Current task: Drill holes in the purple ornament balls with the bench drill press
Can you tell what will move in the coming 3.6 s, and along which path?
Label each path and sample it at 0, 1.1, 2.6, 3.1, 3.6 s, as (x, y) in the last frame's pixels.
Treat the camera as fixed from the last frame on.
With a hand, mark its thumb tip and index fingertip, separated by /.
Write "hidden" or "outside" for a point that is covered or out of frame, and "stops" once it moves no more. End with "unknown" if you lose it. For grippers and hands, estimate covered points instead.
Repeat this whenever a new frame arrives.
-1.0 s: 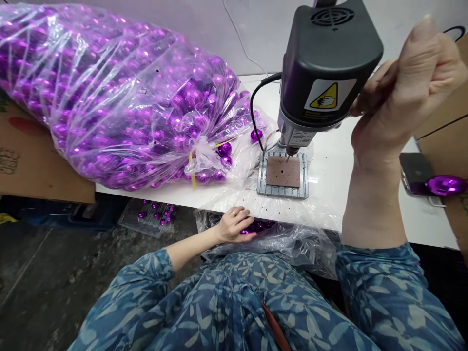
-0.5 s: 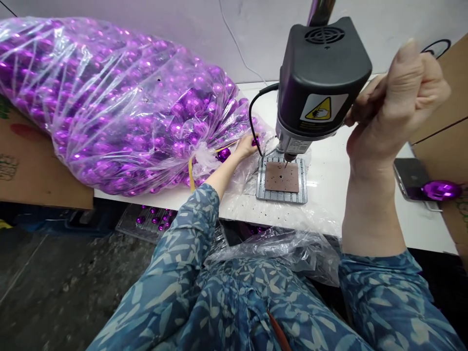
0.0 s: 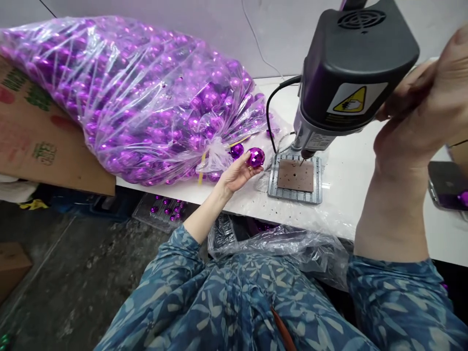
shiny purple ornament ball: (256, 157) (300, 170) (302, 171) (301, 172) (293, 177)
drill press feed lever: (391, 110) (385, 117) (364, 139) (361, 139) (390, 111)
left hand: (249, 151)/(255, 148) (299, 180)/(295, 164) (303, 178)/(296, 165) (302, 178)/(296, 164) (296, 186)/(287, 171)
right hand: outside/(425, 92) outside/(432, 88) (401, 155)/(367, 168) (384, 165)/(364, 173) outside/(421, 74)

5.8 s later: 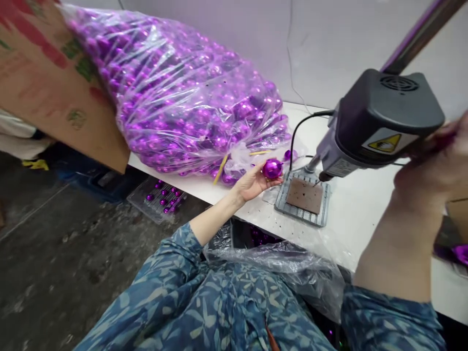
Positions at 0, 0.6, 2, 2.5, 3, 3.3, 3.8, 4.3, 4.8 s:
shiny purple ornament ball: (272, 170) (290, 189) (311, 192) (310, 193) (310, 193) (311, 193) (310, 194) (308, 193) (301, 193)
drill press feed lever: (420, 151) (414, 159) (408, 161) (397, 169) (385, 174) (381, 176) (379, 177) (408, 160) (409, 161)
left hand: (268, 156)/(279, 162) (290, 187)/(289, 180) (309, 202)/(306, 186) (308, 202)/(307, 186) (308, 202)/(307, 186) (309, 202)/(307, 186) (309, 202)/(307, 186) (308, 202)/(305, 186) (302, 202)/(295, 187)
right hand: outside/(435, 141) outside/(440, 141) outside/(436, 144) outside/(425, 173) (435, 179)/(397, 200) (411, 191)/(382, 201) (403, 197)/(378, 206) outside/(438, 145) outside/(439, 144)

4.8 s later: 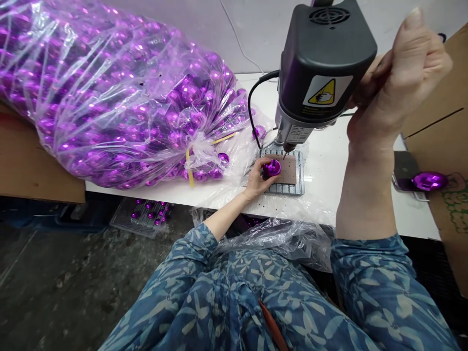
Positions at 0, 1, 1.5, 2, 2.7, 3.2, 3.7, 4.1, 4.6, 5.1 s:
shiny purple ornament ball: (273, 168) (276, 161) (282, 165) (282, 165) (282, 165) (282, 166) (270, 175) (242, 228) hidden hidden
shiny purple ornament ball: (259, 133) (259, 133) (259, 133) (259, 133) (259, 133) (259, 133) (259, 133) (259, 133) (261, 131) (237, 143)
drill press feed lever: (356, 105) (354, 107) (355, 107) (350, 110) (335, 129) (333, 132) (358, 105) (357, 103) (360, 101) (360, 100)
left hand: (280, 176)/(270, 162) (281, 166)/(277, 155) (286, 174)/(281, 158) (288, 174)/(281, 159) (288, 174)/(282, 159) (288, 174)/(282, 159) (278, 186)/(272, 171) (253, 242)/(256, 227) (258, 140)/(265, 129) (237, 140)/(233, 135)
right hand: (424, 10)/(383, 78) (425, 15)/(387, 76) (425, 16)/(389, 76) (436, 37)/(387, 94) (361, 137)/(346, 157) (355, 152)/(344, 158) (435, 26)/(394, 82) (440, 22)/(392, 84) (429, 21)/(386, 88) (430, 21)/(390, 87)

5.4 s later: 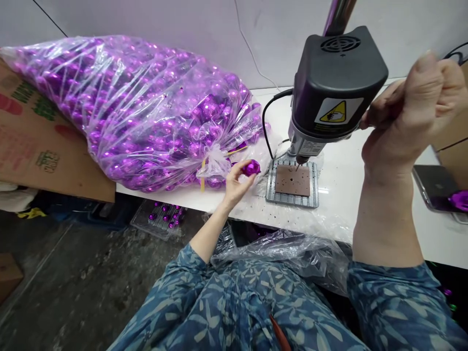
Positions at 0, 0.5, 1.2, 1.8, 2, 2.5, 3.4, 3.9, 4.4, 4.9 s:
shiny purple ornament ball: (251, 168) (266, 174) (288, 173) (294, 177) (295, 176) (294, 176) (295, 176) (292, 176) (251, 240) hidden
drill press feed lever: (371, 119) (371, 123) (371, 125) (372, 125) (371, 124) (353, 140) (349, 146) (373, 120) (371, 118) (370, 122)
left hand: (254, 175)/(253, 162) (264, 175)/(261, 168) (291, 174)/(283, 166) (300, 183)/(294, 169) (299, 184)/(294, 170) (299, 184)/(293, 170) (298, 184)/(293, 170) (295, 184)/(289, 171) (261, 244)/(264, 237) (247, 170)/(247, 165)
right hand: (439, 53)/(406, 103) (456, 58)/(410, 99) (462, 66)/(408, 101) (460, 62)/(408, 101) (458, 64)/(408, 104) (409, 128)/(375, 162) (364, 170)/(353, 179) (465, 43)/(392, 104) (421, 34)/(398, 103) (434, 40)/(395, 99)

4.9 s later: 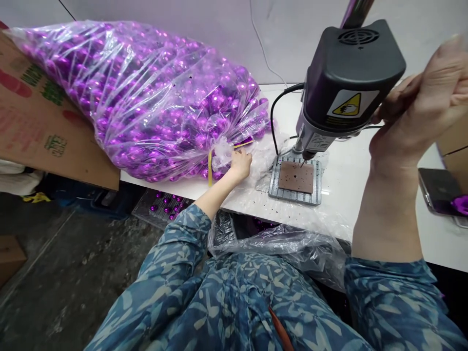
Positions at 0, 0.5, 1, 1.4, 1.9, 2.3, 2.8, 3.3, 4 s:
shiny purple ornament ball: (244, 159) (266, 159) (278, 173) (275, 174) (264, 173) (270, 173) (275, 167) (289, 171) (301, 174)
drill press feed lever: (382, 119) (383, 119) (393, 124) (376, 121) (383, 117) (393, 117) (387, 119) (384, 123) (384, 122)
left hand: (251, 166)/(252, 161) (258, 147)/(269, 156) (273, 170)/(271, 167) (271, 169)/(271, 169) (264, 165)/(264, 169) (268, 165)/(268, 169) (276, 163)/(274, 162) (292, 176)/(283, 166) (304, 183)/(299, 168)
right hand: (456, 35)/(409, 97) outside/(410, 98) (465, 53)/(400, 95) (440, 42)/(375, 94) outside/(380, 96) outside/(387, 97) outside/(413, 99) outside/(413, 96) outside/(410, 93)

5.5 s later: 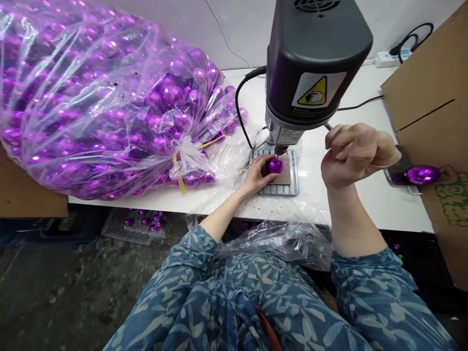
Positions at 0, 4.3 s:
left hand: (281, 175)/(276, 159) (230, 188)/(232, 177)

